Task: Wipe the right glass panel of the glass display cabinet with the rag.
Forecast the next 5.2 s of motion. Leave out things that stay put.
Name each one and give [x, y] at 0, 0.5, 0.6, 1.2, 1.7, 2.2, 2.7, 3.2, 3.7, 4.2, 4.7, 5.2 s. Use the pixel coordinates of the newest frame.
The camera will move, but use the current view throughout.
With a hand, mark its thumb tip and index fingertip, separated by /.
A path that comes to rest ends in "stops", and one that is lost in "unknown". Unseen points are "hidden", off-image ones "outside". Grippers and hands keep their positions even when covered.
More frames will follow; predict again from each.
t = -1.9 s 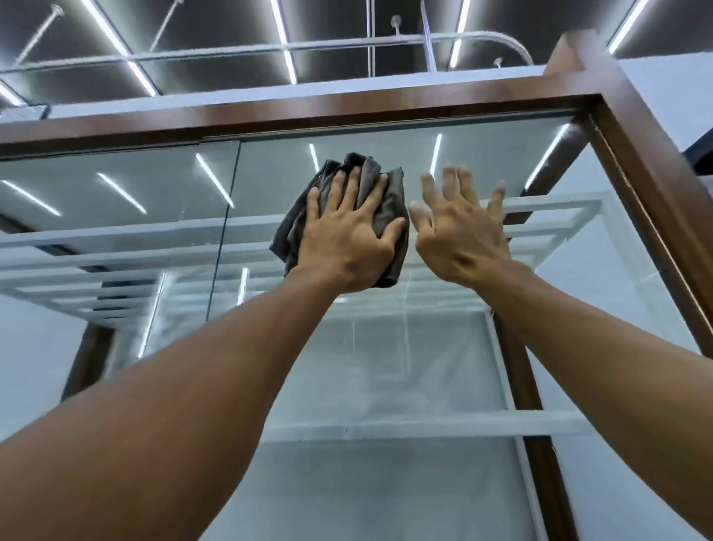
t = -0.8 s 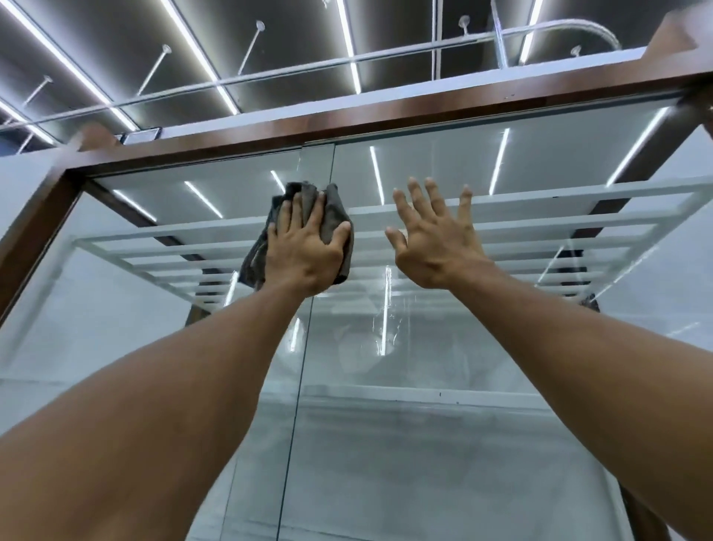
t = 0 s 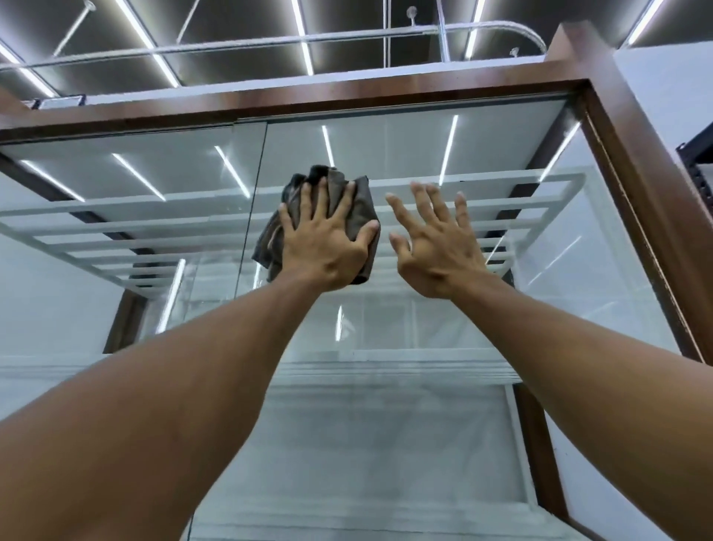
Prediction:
dark gray rag: [319, 225] [399, 219] [403, 219] [523, 215] [571, 212] [557, 231] [506, 246] [400, 246] [287, 267] [231, 301] [298, 294] [411, 293]
left hand: [372, 218]/[348, 175] [458, 218]/[435, 173] [461, 212]/[435, 171] [589, 210]/[557, 166] [648, 210]/[628, 160] [627, 228]/[612, 181] [564, 242]/[547, 193] [451, 247]/[433, 201] [334, 263]/[317, 217] [274, 287]/[242, 248] [350, 290]/[328, 242] [476, 297]/[441, 238]
right hand: [392, 231]/[392, 188] [517, 233]/[514, 189] [555, 232]/[552, 189] [605, 215]/[604, 169] [661, 219]/[648, 164] [637, 220]/[644, 174] [579, 239]/[584, 199] [485, 258]/[488, 212] [347, 273]/[355, 228] [295, 293]/[298, 247] [377, 305]/[376, 255] [512, 312]/[501, 259]

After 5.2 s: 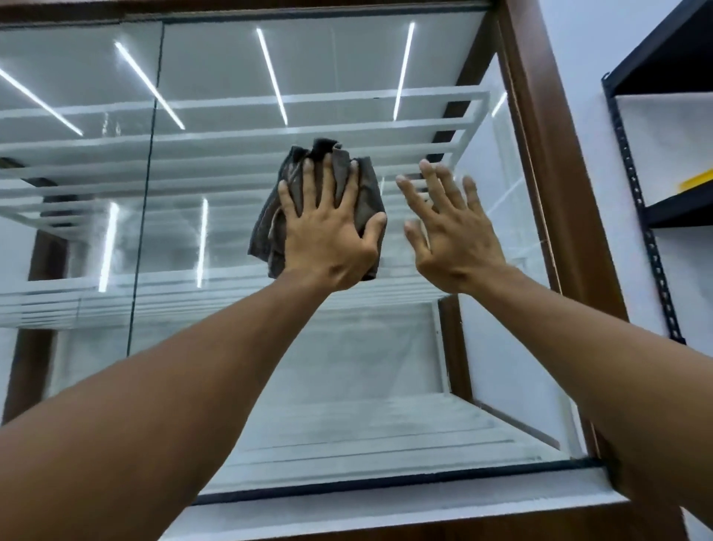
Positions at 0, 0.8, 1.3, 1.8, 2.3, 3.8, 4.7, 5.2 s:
dark gray rag: [320, 210] [452, 200] [484, 218] [416, 238] [320, 242] [222, 296] [394, 271] [476, 269]
left hand: [378, 211]/[348, 154] [512, 199]/[488, 146] [537, 219]/[529, 167] [469, 239]/[463, 189] [371, 245]/[358, 191] [277, 299]/[256, 241] [451, 280]/[432, 220] [543, 268]/[521, 213]
right hand: [407, 223]/[403, 175] [530, 213]/[523, 161] [542, 209]/[544, 158] [478, 233]/[487, 185] [394, 249]/[405, 196] [314, 297]/[317, 241] [470, 288]/[459, 236] [551, 285]/[547, 228]

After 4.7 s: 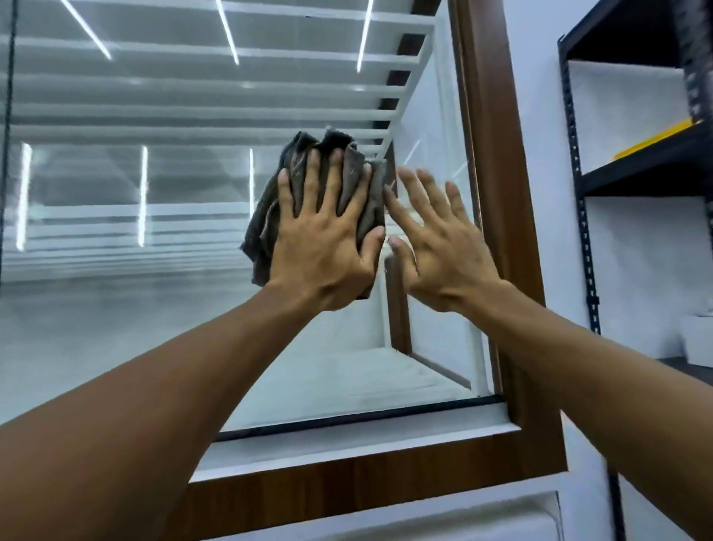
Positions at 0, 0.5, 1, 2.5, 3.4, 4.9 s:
dark gray rag: [317, 214] [404, 216] [379, 250] outside [113, 353] [429, 334]
left hand: [375, 225]/[359, 160] [467, 215]/[450, 157] [427, 262]/[422, 203] [50, 316]/[11, 249] [193, 369]/[166, 295] [488, 362]/[479, 292]
right hand: [395, 235]/[388, 180] [473, 233]/[475, 175] [453, 252]/[470, 199] [150, 325]/[139, 252] [237, 368]/[240, 298] [497, 341]/[509, 276]

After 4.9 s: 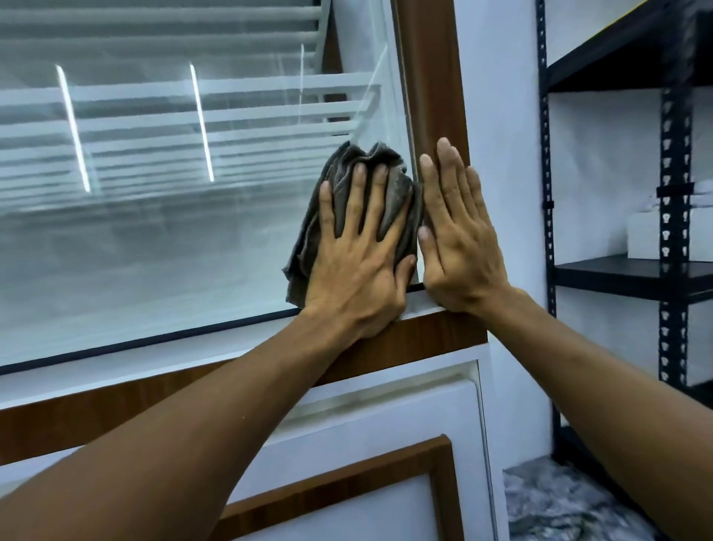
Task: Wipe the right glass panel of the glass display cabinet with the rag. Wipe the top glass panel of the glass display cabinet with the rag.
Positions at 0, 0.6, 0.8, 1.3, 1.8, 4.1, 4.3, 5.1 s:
dark gray rag: [354, 226] [367, 136] [352, 47] outside outside outside outside outside
left hand: [414, 250]/[402, 177] [418, 138]/[407, 63] [404, 49]/outside outside outside outside outside outside
right hand: [423, 228]/[434, 158] [427, 125]/[432, 60] [411, 6]/outside outside outside outside outside outside

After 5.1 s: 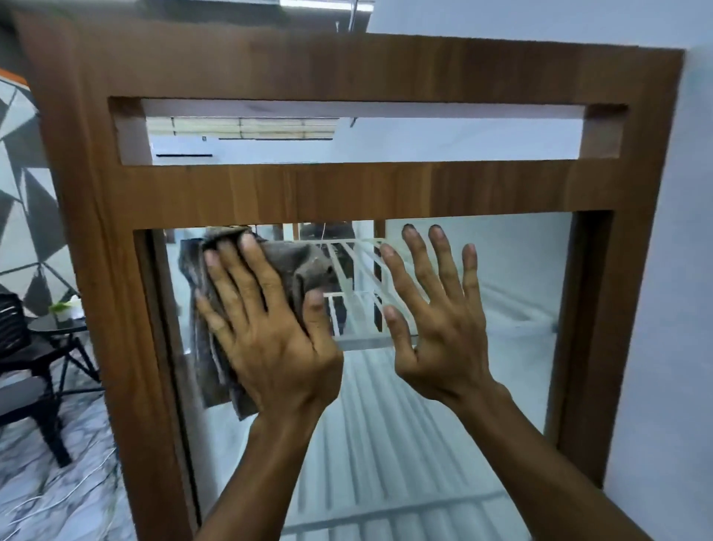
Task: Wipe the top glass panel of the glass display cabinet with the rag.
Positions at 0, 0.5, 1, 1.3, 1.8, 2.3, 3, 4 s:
dark gray rag: [254, 312] [399, 296] [501, 286] [533, 280] [534, 279] [527, 302] [516, 321] [491, 427]
left hand: [305, 283]/[242, 241] [448, 272]/[409, 225] [548, 277]/[536, 221] [584, 290]/[591, 227] [584, 297]/[602, 235] [577, 325]/[591, 268] [566, 350]/[569, 281] [547, 466]/[558, 412]
right hand: [385, 298]/[390, 241] [485, 284]/[486, 233] [587, 280]/[616, 227] [593, 287]/[611, 233] [587, 295]/[607, 244] [587, 300]/[608, 255] [578, 331]/[591, 282] [549, 447]/[561, 411]

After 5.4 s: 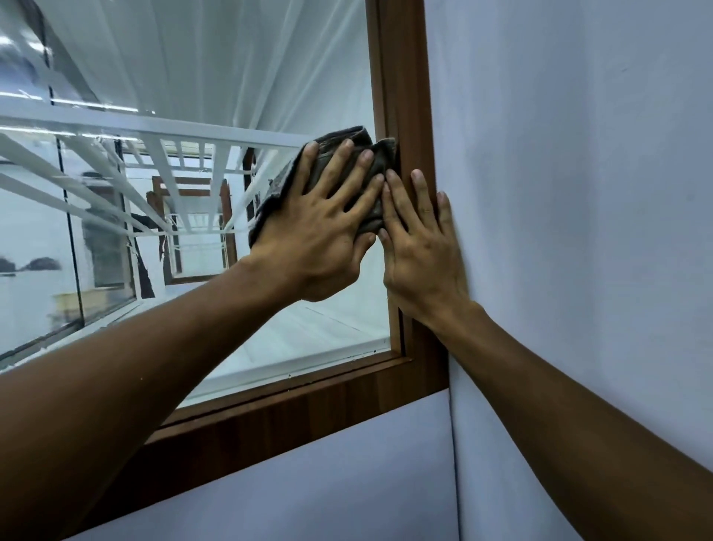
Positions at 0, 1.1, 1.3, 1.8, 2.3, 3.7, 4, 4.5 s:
dark gray rag: [325, 195] [338, 289] [339, 301] [338, 318] [316, 322] outside outside outside
left hand: [378, 225]/[379, 164] [379, 322]/[387, 267] [378, 335]/[390, 282] [379, 361]/[397, 306] [354, 364]/[376, 309] outside outside outside
right hand: [385, 226]/[390, 180] [395, 323]/[395, 278] [395, 339]/[396, 293] [373, 380]/[398, 319] [348, 385]/[378, 326] outside outside outside

